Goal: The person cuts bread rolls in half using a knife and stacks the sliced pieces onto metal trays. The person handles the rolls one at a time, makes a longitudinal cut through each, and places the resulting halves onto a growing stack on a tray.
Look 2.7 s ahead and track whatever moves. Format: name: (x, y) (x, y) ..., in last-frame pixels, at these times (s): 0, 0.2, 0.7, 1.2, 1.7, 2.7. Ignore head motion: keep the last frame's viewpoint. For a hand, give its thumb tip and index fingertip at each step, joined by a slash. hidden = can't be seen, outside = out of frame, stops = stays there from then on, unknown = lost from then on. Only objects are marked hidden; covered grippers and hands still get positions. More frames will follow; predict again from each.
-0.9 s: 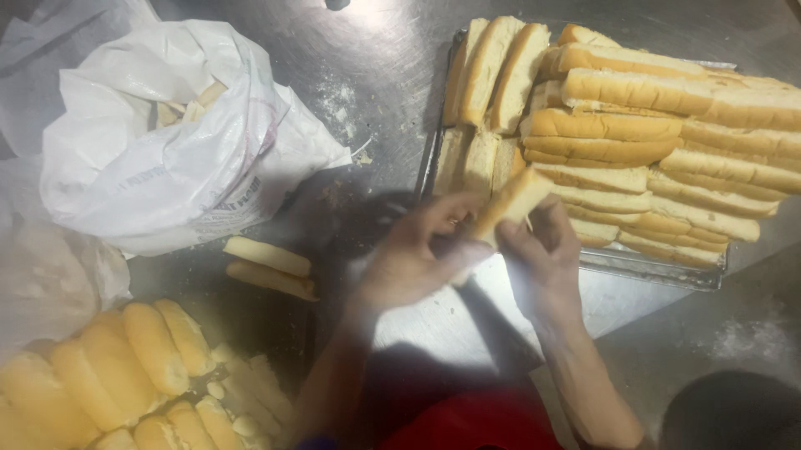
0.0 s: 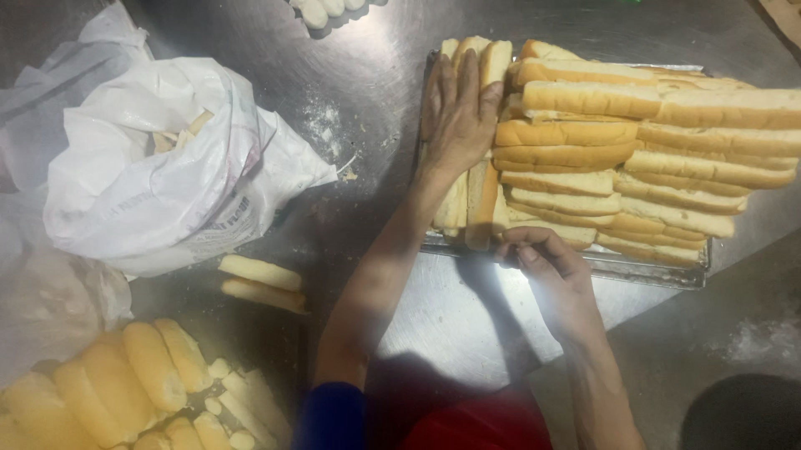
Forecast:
pair of pale bread slices: (263, 283) (263, 283) (263, 283) (263, 283) (277, 318) (531, 318)
left hand: (491, 83)/(467, 52) (506, 85)/(480, 53) (507, 83)/(491, 50) (294, 319)/(288, 304) (277, 385)/(262, 367) (485, 126)/(483, 120)
right hand: (517, 253)/(505, 240) (513, 257)/(500, 245) (502, 273)/(491, 258) (403, 334)/(398, 309) (274, 328)/(275, 278) (546, 290)/(504, 269)

